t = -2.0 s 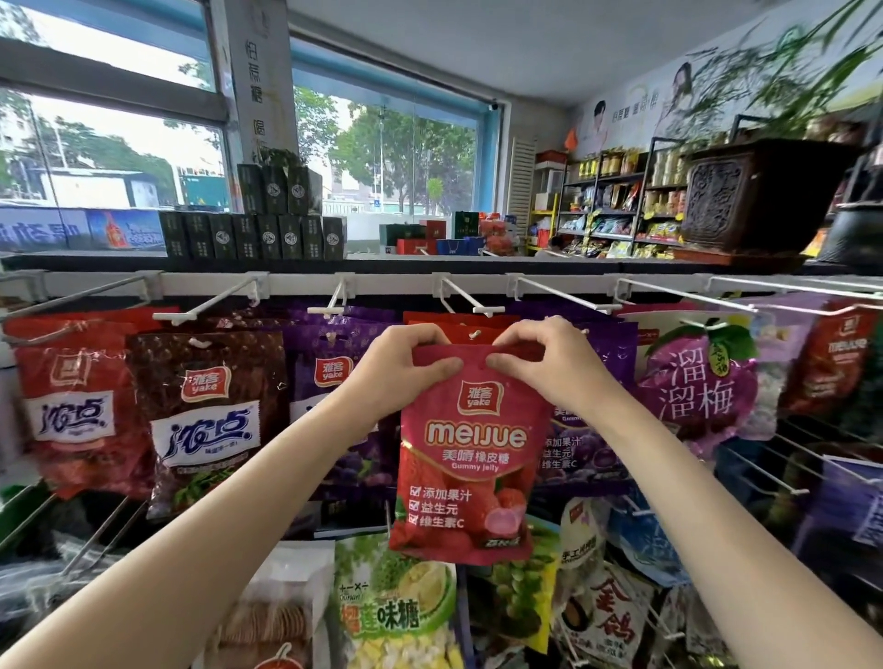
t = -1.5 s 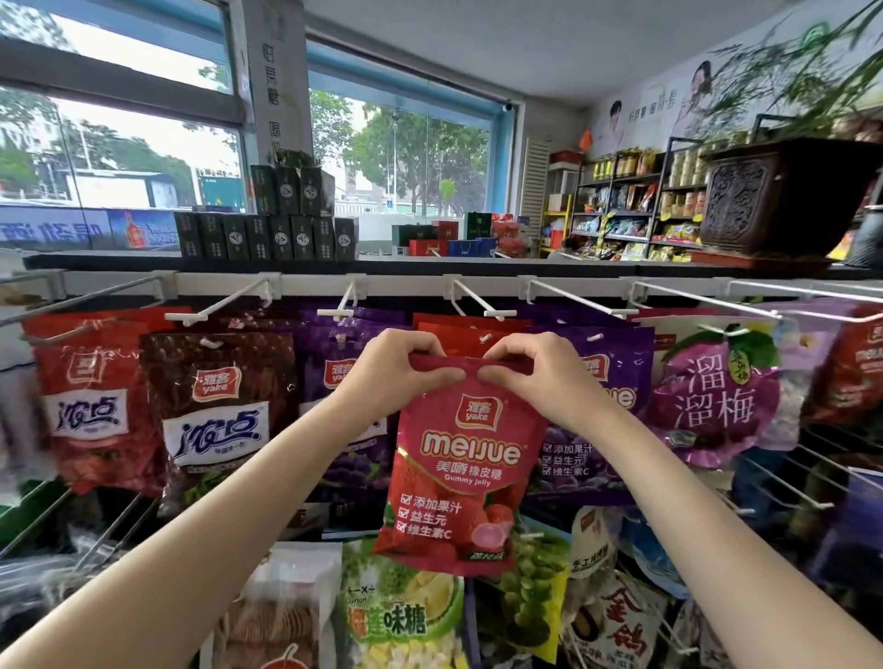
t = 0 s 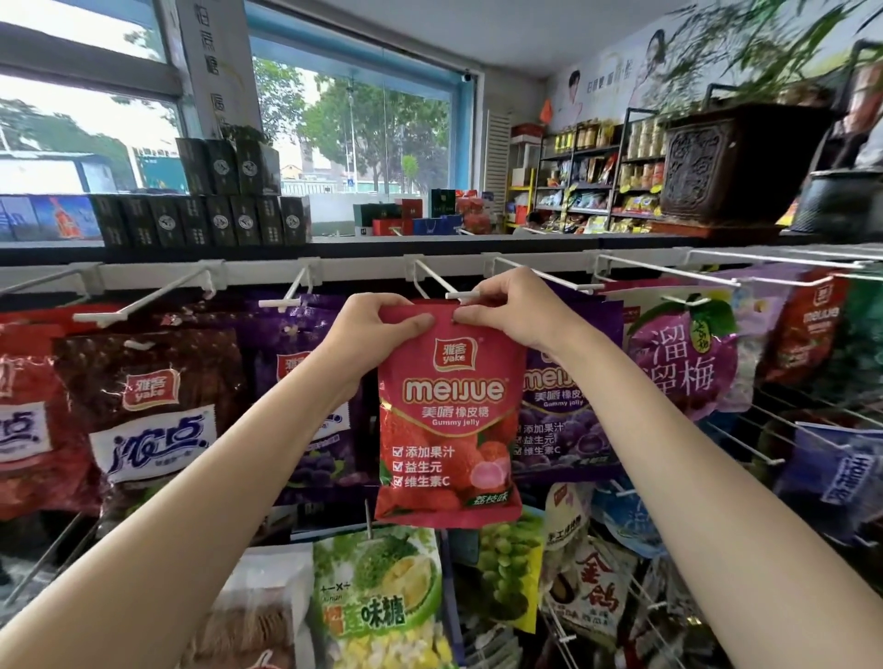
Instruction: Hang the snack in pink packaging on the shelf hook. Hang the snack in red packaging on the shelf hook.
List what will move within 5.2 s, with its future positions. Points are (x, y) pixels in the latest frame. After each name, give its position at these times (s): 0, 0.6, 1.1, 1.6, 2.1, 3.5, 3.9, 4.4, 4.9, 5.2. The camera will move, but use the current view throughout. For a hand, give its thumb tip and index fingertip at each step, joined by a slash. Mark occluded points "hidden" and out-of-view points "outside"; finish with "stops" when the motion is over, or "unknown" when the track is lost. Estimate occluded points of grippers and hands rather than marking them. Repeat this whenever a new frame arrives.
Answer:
round magenta plum pouch: (683, 359) (683, 359) (715, 361) (725, 366) (840, 536) (715, 536) (695, 464) (675, 473) stops
cream lollipop bag: (635, 301) (635, 301) (635, 301) (635, 301) (635, 301) (635, 301) (635, 301) (670, 358) (686, 366) (680, 355)
left hand: (435, 314)/(428, 317) (479, 364)/(487, 350) (661, 362)/(660, 330) (677, 369)/(666, 329) (802, 458)/(792, 454) (715, 463)/(715, 473) (745, 446)/(735, 423) (677, 407)/(668, 375) (696, 394)/(682, 356) (727, 399)/(720, 362)
right hand: (447, 311)/(448, 311) (521, 320)/(510, 320) (734, 317)/(744, 293) (724, 315)/(728, 321) (838, 469)/(825, 463) (733, 457)/(725, 460) (741, 420)/(723, 422) (696, 351)/(689, 340) (709, 337)/(700, 342) (723, 359)/(705, 358)

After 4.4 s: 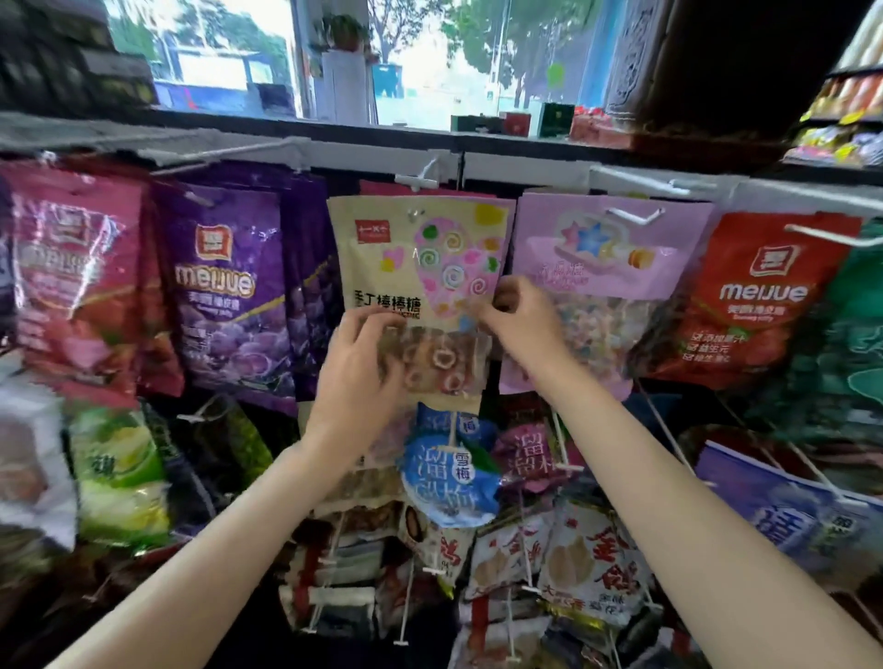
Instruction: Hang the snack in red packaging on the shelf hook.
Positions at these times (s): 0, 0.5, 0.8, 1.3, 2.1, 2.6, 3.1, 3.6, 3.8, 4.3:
red Meijue gummy bag: (745, 301) (745, 301) (745, 301) (745, 301) (745, 300) (796, 335) (633, 306) (196, 367) (87, 363) (38, 374)
left hand: (389, 356)/(397, 316) (391, 343)/(395, 292) (423, 359)/(441, 310) (612, 373)/(633, 328) (761, 357)/(759, 321) (804, 360)/(815, 315) (455, 269)/(454, 222) (70, 255)/(44, 264) (9, 259)/outside outside
right hand: (464, 297)/(481, 283) (455, 275)/(447, 281) (475, 311)/(473, 308) (755, 374)/(757, 363) (738, 325)/(752, 302) (841, 350)/(829, 363) (601, 297)/(604, 324) (102, 342)/(154, 338) (29, 289)/(57, 265) outside

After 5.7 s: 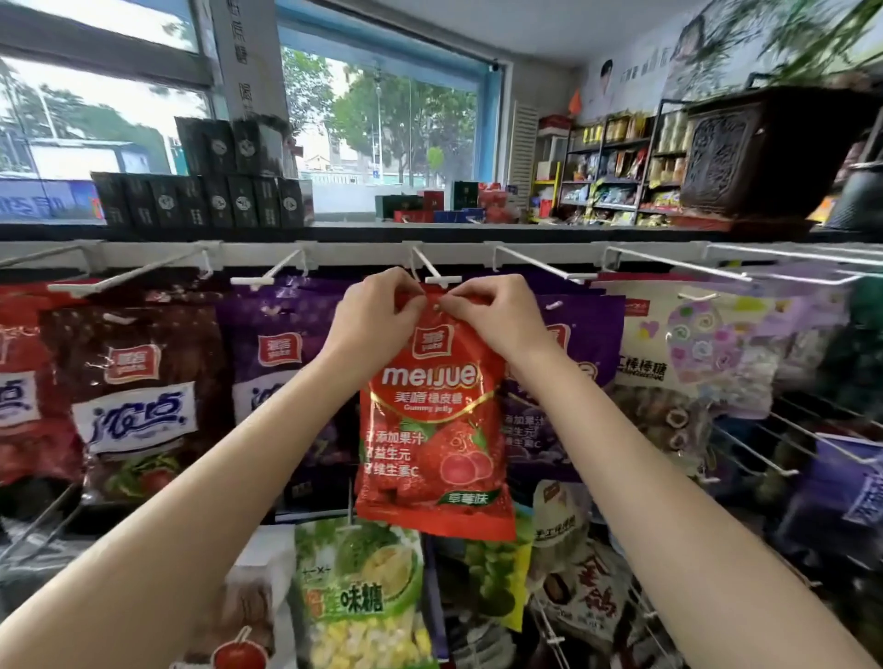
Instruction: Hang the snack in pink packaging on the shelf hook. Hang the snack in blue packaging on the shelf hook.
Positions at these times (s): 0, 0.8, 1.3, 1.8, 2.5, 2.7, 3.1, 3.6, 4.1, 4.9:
cream lollipop bag: (669, 366) (669, 366) (670, 371) (651, 365) stops
red Meijue gummy bag: (435, 414) (403, 400) stops
light pink star candy bag: (752, 352) (752, 352) (752, 352) (736, 341) outside outside outside outside outside outside
light pink star candy bag: hidden hidden hidden hidden (702, 330) (702, 330) (702, 330) (702, 330) (702, 330) (828, 375)
left hand: (420, 288)/(420, 288) (530, 367)/(536, 346) (693, 362)/(694, 339) (782, 380)/(764, 363) (867, 377)/(868, 348) outside outside (880, 312)/(882, 283) (784, 346)/(780, 326) (839, 300)/(830, 270)
right hand: (440, 293)/(439, 295) (546, 343)/(545, 314) (701, 358)/(700, 352) (796, 332)/(810, 320) outside outside outside outside outside outside/(872, 311)

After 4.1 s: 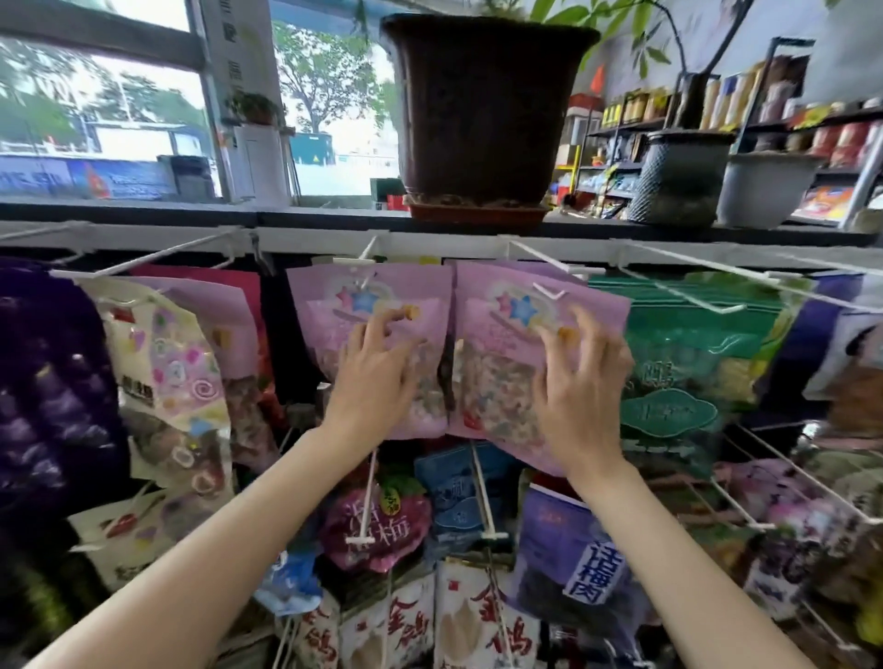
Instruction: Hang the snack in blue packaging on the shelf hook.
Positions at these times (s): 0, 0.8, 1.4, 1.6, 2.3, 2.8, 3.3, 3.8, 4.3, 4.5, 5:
light pink star candy bag: (531, 361) (496, 316) (496, 316) (496, 316) hidden hidden hidden hidden hidden hidden hidden
light pink star candy bag: (373, 348) (394, 418) (603, 434) (581, 429) (535, 383) (522, 356) stops
blue dried apricot bag: (466, 490) (466, 490) (466, 490) (466, 490) (466, 490) (466, 490) (466, 490) (466, 490) (458, 490) (462, 499) (450, 616)
left hand: (400, 372)/(414, 345) (312, 316)/(328, 272) (519, 348)/(515, 323) (544, 312)/(545, 307) (526, 300)/(542, 279) (395, 393)/(413, 368) (276, 414)/(296, 389) (327, 445)/(348, 429) (434, 492)/(426, 458) (434, 482)/(437, 463) (442, 548)/(459, 568)
right hand: (549, 359)/(547, 323) (386, 300)/(402, 334) (643, 354)/(629, 366) (633, 349)/(616, 365) (615, 331)/(646, 278) (460, 388)/(446, 363) (392, 314)/(407, 300) (431, 433)/(423, 438) (504, 470)/(482, 469) (506, 464)/(486, 462) (510, 507)/(465, 489)

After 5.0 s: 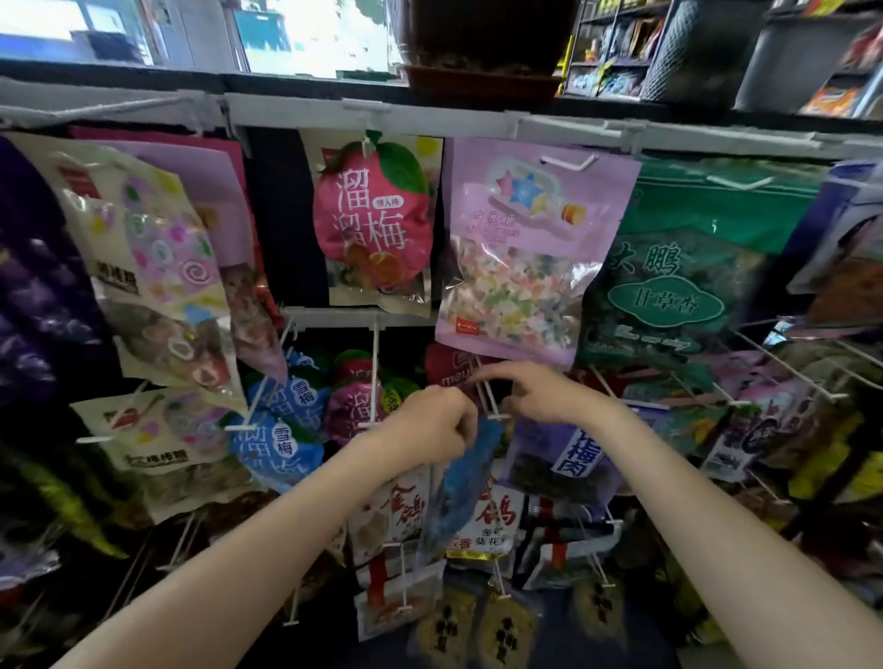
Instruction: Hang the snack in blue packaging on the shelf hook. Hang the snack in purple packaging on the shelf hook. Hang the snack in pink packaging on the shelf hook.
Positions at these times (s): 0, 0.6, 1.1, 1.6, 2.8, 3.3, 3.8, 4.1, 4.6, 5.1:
blue dried apricot bag: (462, 486) (531, 529) (865, 419) outside outside (813, 357) (873, 320) (877, 352) (856, 271) (812, 296)
green durian candy bag: (769, 201) (769, 201) (769, 201) (769, 201) (769, 201) (758, 216) outside outside outside outside
left hand: (453, 430)/(470, 445) (588, 390)/(585, 375) outside outside outside/(881, 277) (839, 257)/(834, 256) outside outside outside (860, 168)/(853, 174)
right hand: (513, 395)/(469, 381) (595, 377)/(589, 379) outside outside outside (795, 183)/(783, 169) outside outside outside outside

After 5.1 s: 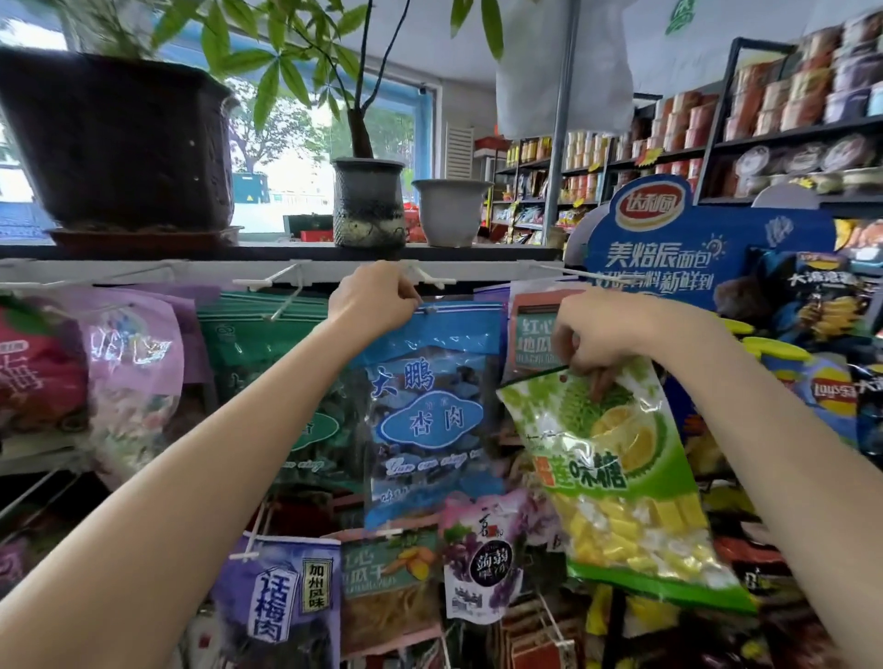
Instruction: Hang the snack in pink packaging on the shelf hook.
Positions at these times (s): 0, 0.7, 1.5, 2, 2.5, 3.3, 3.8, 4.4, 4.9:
blue dried apricot bag: (430, 411) (423, 372) (416, 329) stops
green durian candy bag: (618, 476) (434, 391) (447, 381) stops
purple dried plum bag: (279, 604) (279, 604) (279, 604) (245, 600) (236, 619) (177, 625) (177, 625) (221, 616) (224, 607)
left hand: (412, 296)/(423, 300) (420, 292)/(416, 281) (263, 464)/(283, 452) (118, 608)/(162, 562) (175, 588)/(214, 536) (125, 575)/(166, 527) (89, 551)/(127, 502) (207, 592)/(225, 588) (199, 621)/(223, 602)
right hand: (572, 366)/(570, 373) (435, 295)/(443, 303) (333, 459)/(326, 456) (265, 562)/(289, 534) (262, 563)/(277, 558) (214, 507)/(211, 480) (170, 530)/(203, 462) (291, 586)/(298, 585) (337, 588)/(329, 578)

